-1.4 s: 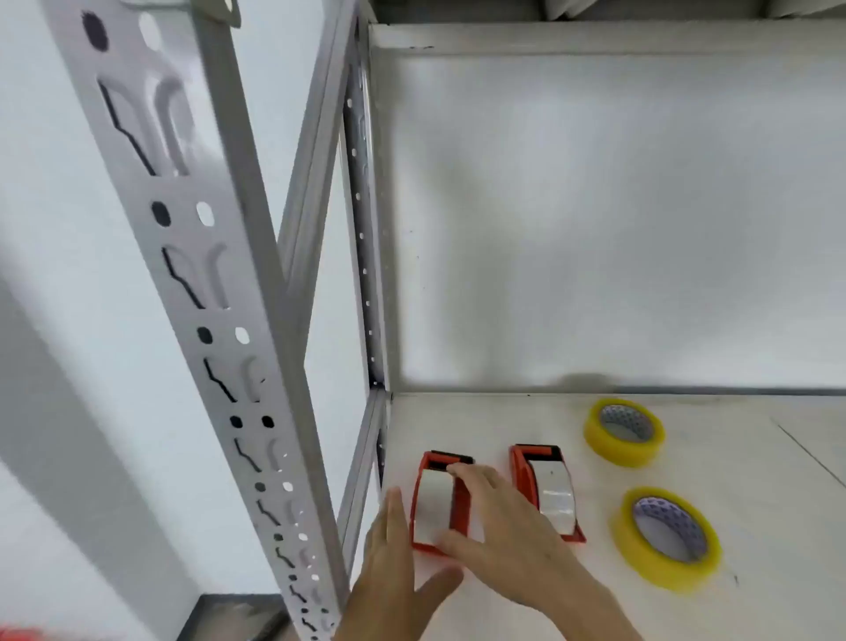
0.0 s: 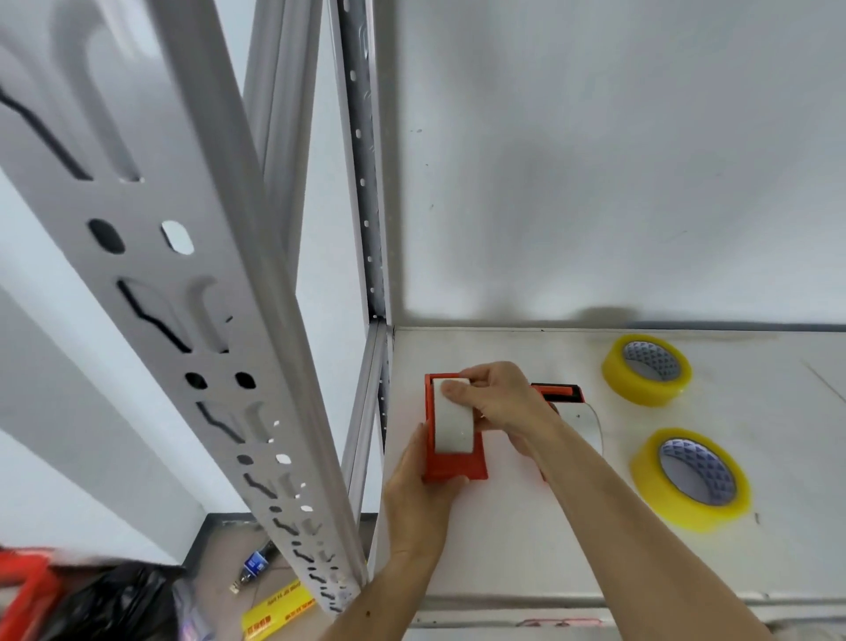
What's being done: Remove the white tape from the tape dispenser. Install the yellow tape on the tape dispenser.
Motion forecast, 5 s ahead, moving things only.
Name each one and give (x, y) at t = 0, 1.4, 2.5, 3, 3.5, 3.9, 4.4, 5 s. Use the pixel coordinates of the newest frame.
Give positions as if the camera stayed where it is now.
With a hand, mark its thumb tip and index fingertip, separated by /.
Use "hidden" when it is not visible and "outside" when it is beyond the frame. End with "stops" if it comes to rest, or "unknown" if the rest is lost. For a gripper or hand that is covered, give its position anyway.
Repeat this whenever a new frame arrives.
orange tape dispenser: (453, 436) (480, 409) (519, 396) (506, 401) (509, 403) (507, 402) (506, 399) (495, 396)
white tape roll: (453, 415) (538, 335) (603, 336) stops
yellow tape roll: (646, 369) (646, 369) (653, 365) (570, 303) (528, 327) (522, 324) (535, 294) (501, 341)
left hand: (462, 482)/(429, 422) (457, 366)/(471, 373) (482, 343)/(495, 349) (464, 346)/(476, 351) (526, 357)/(470, 352) (515, 359)/(468, 344) (484, 351)/(489, 356) (450, 332)/(475, 345)
right hand: (441, 387)/(450, 388) (539, 320)/(548, 299) (636, 375)/(641, 371) (591, 276)/(577, 287) (533, 300)/(522, 303) (522, 309)/(518, 304) (559, 283)/(538, 280) (504, 373)/(508, 347)

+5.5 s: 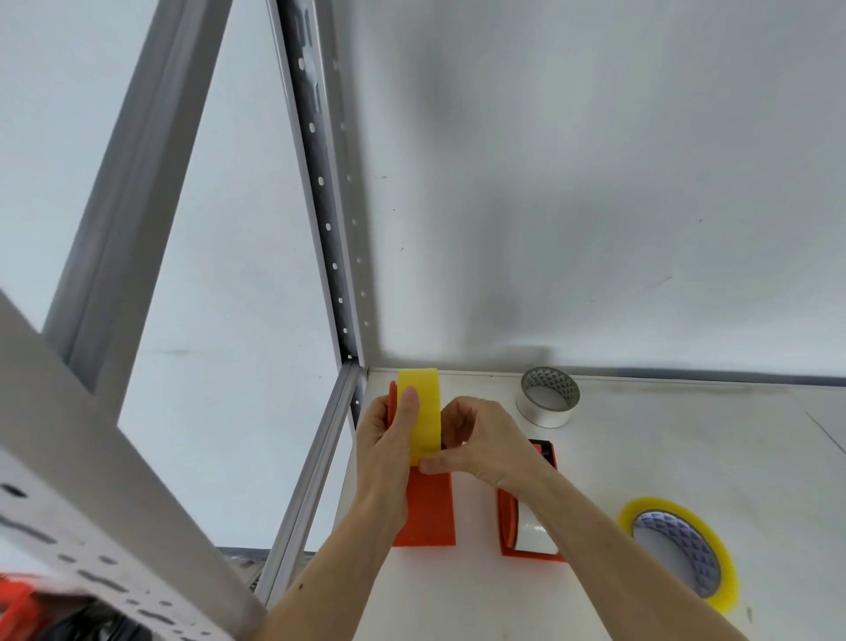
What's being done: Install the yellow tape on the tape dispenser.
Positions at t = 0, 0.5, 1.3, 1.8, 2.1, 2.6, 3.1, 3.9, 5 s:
orange tape dispenser: (426, 478) (423, 490) (435, 487) (437, 487) (438, 490) (441, 488) (431, 489) (419, 488) (435, 477)
yellow tape roll: (419, 414) (411, 428) (404, 482) (403, 481) (400, 487) (407, 478) (400, 479) (391, 482) (403, 480)
left hand: (420, 381)/(422, 406) (399, 407)/(414, 415) (365, 470)/(390, 447) (409, 442)/(393, 428) (397, 465)/(392, 438) (415, 451)/(399, 436) (416, 452)/(389, 434) (410, 461)/(386, 451) (435, 464)/(380, 425)
right hand: (418, 471)/(438, 429) (403, 478)/(422, 380) (441, 394)/(432, 418) (440, 416)/(441, 432) (441, 418)/(443, 439) (443, 422)/(459, 445) (447, 422)/(451, 451) (433, 459)/(444, 427) (447, 457)/(459, 402)

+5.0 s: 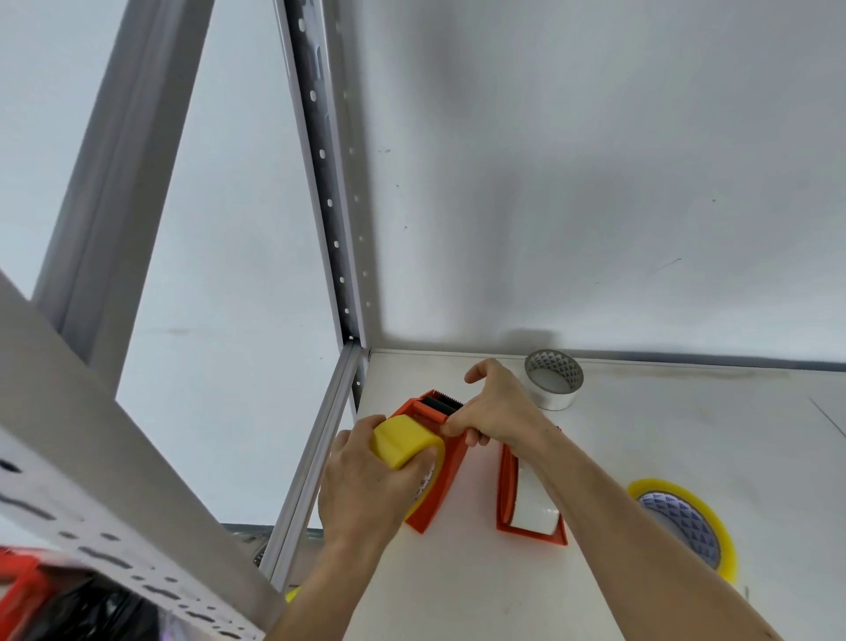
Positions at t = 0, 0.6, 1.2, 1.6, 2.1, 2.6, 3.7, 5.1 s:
orange tape dispenser: (439, 457) (445, 447) (436, 433) (436, 425) (428, 430) (434, 406) (415, 353) (427, 339)
yellow tape roll: (407, 460) (420, 454) (403, 437) (405, 437) (403, 445) (393, 440) (386, 394) (431, 383)
left hand: (439, 444)/(383, 406) (454, 441)/(395, 409) (437, 437)/(394, 421) (446, 448)/(399, 419) (447, 455)/(399, 428) (442, 437)/(398, 417) (389, 377)/(365, 365) (407, 376)/(421, 390)
right hand: (451, 438)/(463, 383) (462, 402)/(484, 360) (447, 383)/(446, 376) (430, 373)/(440, 355) (452, 333)/(464, 324) (477, 339)/(491, 334) (442, 349)/(413, 354) (434, 366)/(430, 325)

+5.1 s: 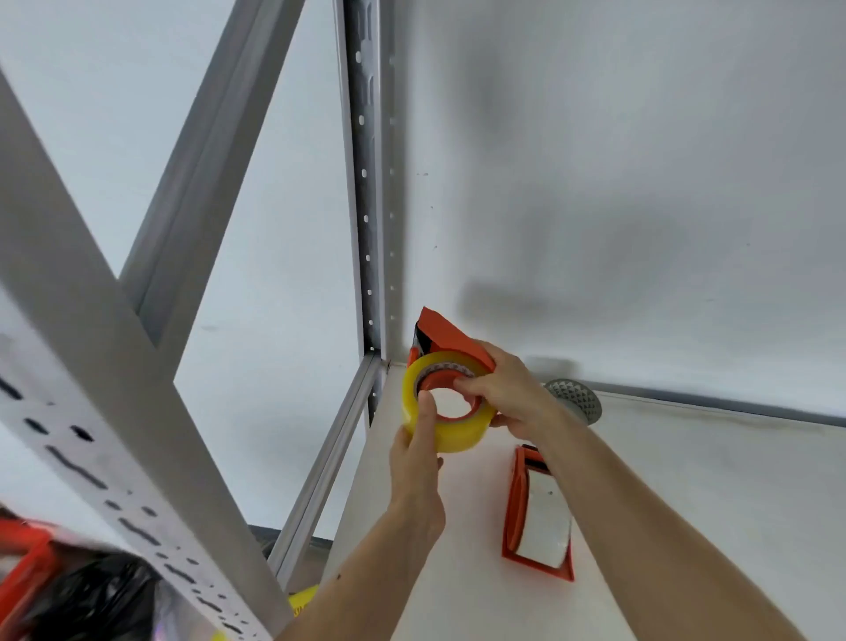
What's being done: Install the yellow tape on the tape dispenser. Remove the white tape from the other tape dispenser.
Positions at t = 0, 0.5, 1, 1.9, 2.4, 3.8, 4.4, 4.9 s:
orange tape dispenser: (448, 357) (445, 391) (443, 389) (449, 396) (457, 401) (518, 388) stops
orange tape dispenser: (538, 513) (538, 513) (538, 513) (538, 513) (538, 513) (535, 517) (482, 488) (481, 484)
white tape roll: (545, 519) (545, 519) (545, 519) (545, 519) (545, 519) (537, 515) (492, 462) (502, 438)
yellow tape roll: (448, 400) (485, 403) (486, 406) (490, 407) (503, 409) (554, 403) stops
left hand: (426, 392)/(437, 407) (472, 504)/(434, 448) (472, 510)/(435, 453) (463, 537)/(430, 451) (462, 538)/(428, 451) (526, 479)/(528, 494) (469, 525)/(454, 476) (437, 464)/(450, 450)
right hand: (452, 384)/(452, 343) (459, 375)/(429, 373) (443, 391)/(445, 367) (437, 401)/(445, 379) (450, 404)/(458, 383) (523, 434)/(528, 434) (480, 454)/(468, 450) (491, 411)/(482, 425)

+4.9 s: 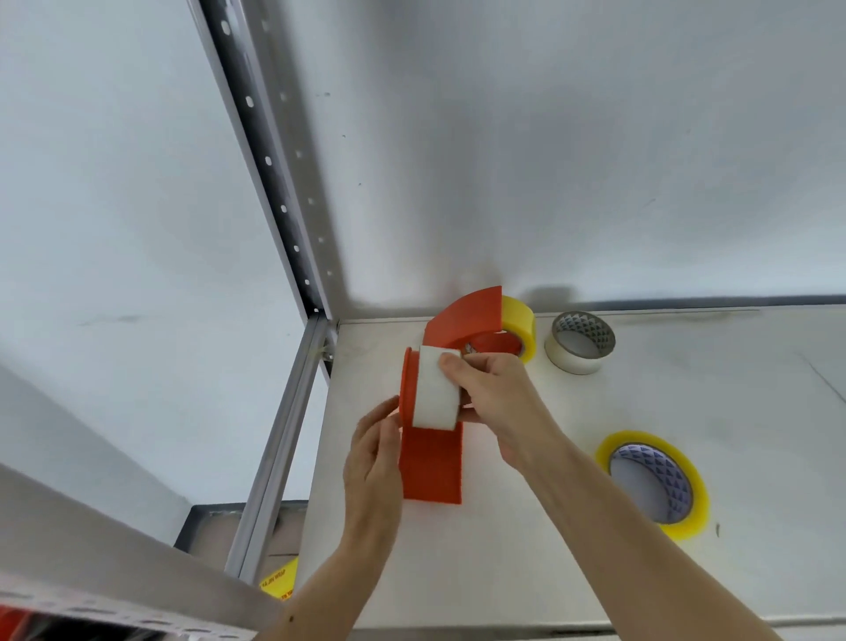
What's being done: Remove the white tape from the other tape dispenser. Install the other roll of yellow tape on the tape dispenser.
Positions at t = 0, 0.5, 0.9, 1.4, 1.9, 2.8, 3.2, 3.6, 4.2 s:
orange tape dispenser: (431, 436) (442, 436) (457, 439) (453, 440) (422, 451) (407, 442) (409, 462) (409, 466) (422, 482)
white tape roll: (438, 387) (512, 382) (590, 392) (585, 409) stops
yellow tape roll: (652, 484) (652, 484) (652, 484) (593, 471) (457, 411) (482, 373) (427, 386) (413, 399) (414, 408)
left hand: (395, 419)/(407, 402) (411, 376)/(429, 403) (429, 372)/(448, 392) (413, 371)/(440, 392) (382, 378)/(406, 399) (355, 370)/(390, 386) (378, 357)/(404, 372) (440, 383)/(398, 373) (467, 405)/(425, 391)
right hand: (442, 354)/(435, 371) (512, 356)/(513, 386) (549, 393)/(582, 394) (557, 435)/(590, 406) (457, 378)/(485, 359) (520, 346)/(508, 348) (453, 364)/(430, 368) (469, 353)/(443, 372) (448, 351)/(426, 370)

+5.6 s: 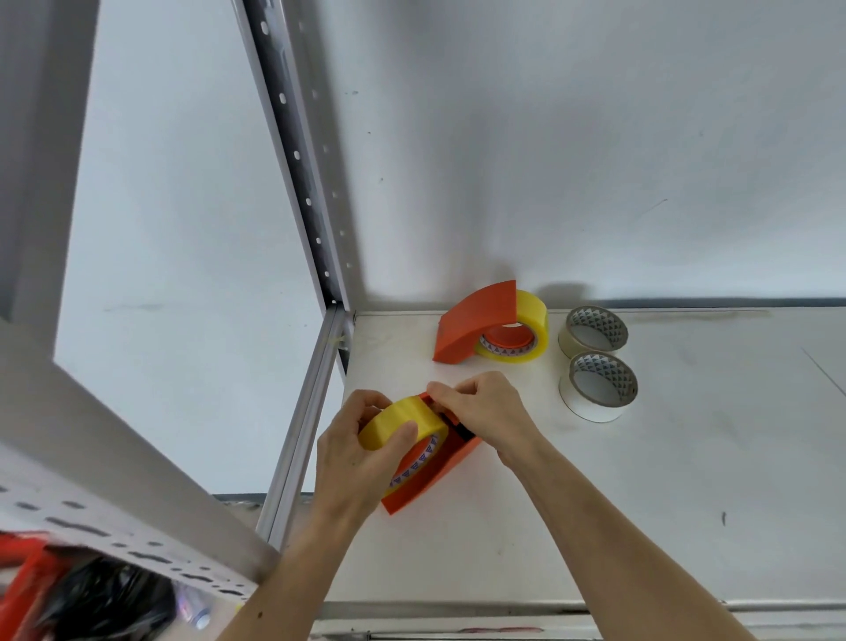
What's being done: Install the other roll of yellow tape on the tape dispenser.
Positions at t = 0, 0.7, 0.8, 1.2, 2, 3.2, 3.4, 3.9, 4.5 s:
orange tape dispenser: (435, 457) (440, 460) (443, 461) (451, 464) (467, 464) (475, 398) (473, 378) (458, 372) (428, 359)
yellow tape roll: (403, 443) (417, 442) (418, 443) (431, 446) (444, 454) (430, 425) (440, 410) (436, 415) (452, 396)
left hand: (411, 425)/(394, 410) (448, 439)/(418, 390) (449, 440)/(416, 387) (460, 441)/(428, 390) (462, 465)/(441, 410) (430, 402)/(413, 389) (431, 386)/(420, 391) (405, 395)/(418, 391) (414, 395)/(429, 423)
right hand: (430, 383)/(439, 412) (462, 425)/(466, 440) (464, 430)/(475, 449) (472, 433)/(490, 461) (494, 402)/(506, 407) (539, 391)/(540, 392) (495, 390)/(474, 387) (478, 368)/(467, 336) (454, 369)/(420, 323)

